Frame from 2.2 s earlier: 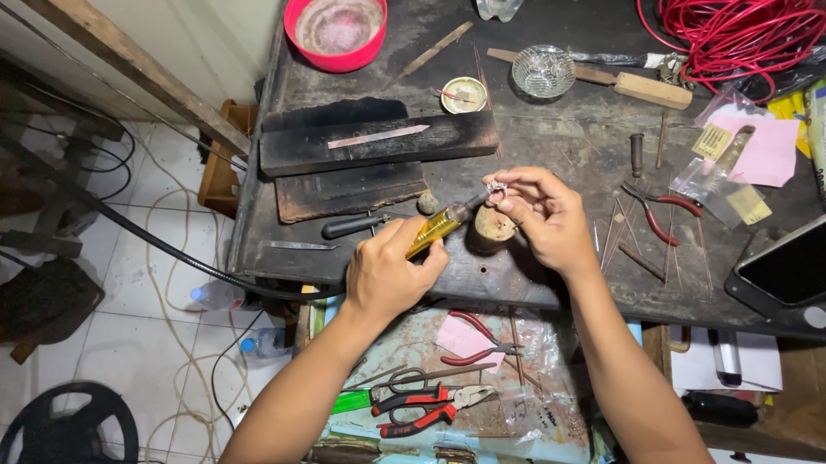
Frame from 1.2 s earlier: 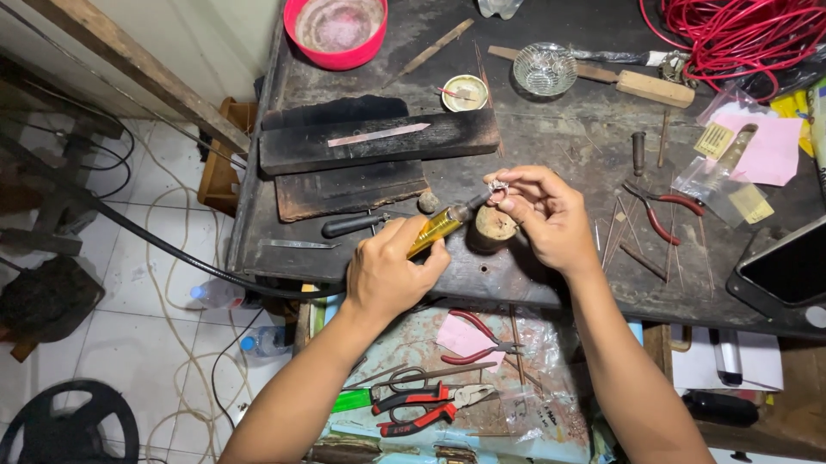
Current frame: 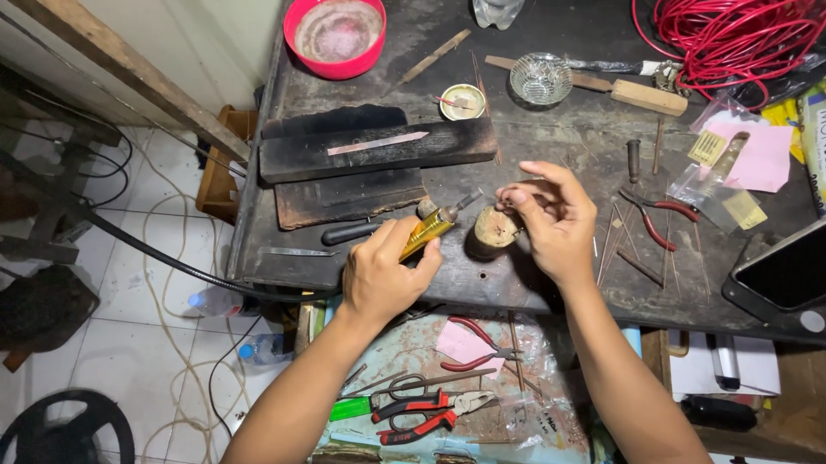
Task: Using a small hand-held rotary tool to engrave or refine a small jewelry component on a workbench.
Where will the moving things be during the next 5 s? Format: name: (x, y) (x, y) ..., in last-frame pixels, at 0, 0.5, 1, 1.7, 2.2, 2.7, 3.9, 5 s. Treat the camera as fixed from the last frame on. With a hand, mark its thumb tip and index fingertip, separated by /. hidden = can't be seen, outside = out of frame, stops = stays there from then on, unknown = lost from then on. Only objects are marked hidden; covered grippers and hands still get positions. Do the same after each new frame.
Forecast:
right hand: (515, 189)/(522, 164) (498, 206)/(500, 174) (496, 206)/(495, 180) (497, 205)/(495, 180) (495, 206)/(490, 182) (501, 204)/(494, 183) stops

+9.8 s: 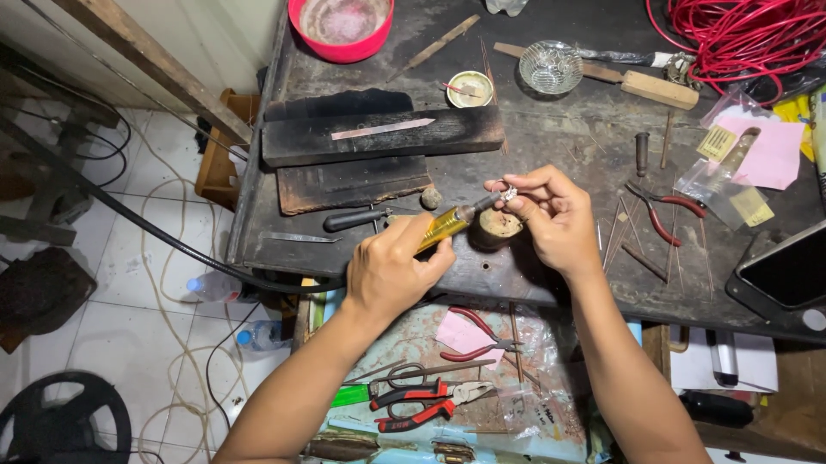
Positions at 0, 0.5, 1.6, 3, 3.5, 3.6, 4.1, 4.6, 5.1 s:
right hand: (507, 198)/(507, 178) (507, 197)/(505, 176) (512, 195)/(506, 173) (510, 195)/(520, 182) (514, 192)/(520, 174) (514, 189)/(520, 165) (510, 196)/(523, 178) (511, 198)/(522, 178) (510, 196)/(517, 169)

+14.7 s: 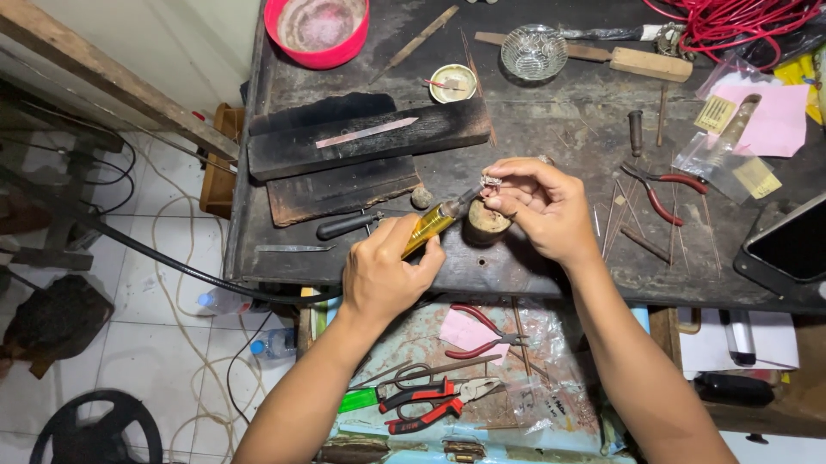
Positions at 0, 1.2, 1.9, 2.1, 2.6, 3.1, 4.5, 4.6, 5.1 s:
left hand: (433, 239)/(421, 225) (436, 238)/(423, 225) (432, 236)/(420, 224) (439, 239)/(426, 226) (427, 230)/(414, 220) (435, 239)/(422, 226) (430, 229)/(419, 216) (431, 228)/(418, 211) (431, 225)/(420, 206)
right hand: (492, 198)/(497, 171) (492, 199)/(498, 173) (493, 199)/(501, 173) (492, 198)/(500, 172) (492, 199)/(502, 154) (493, 198)/(501, 171) (504, 184)/(509, 144) (507, 183)/(507, 155) (495, 192)/(496, 180)

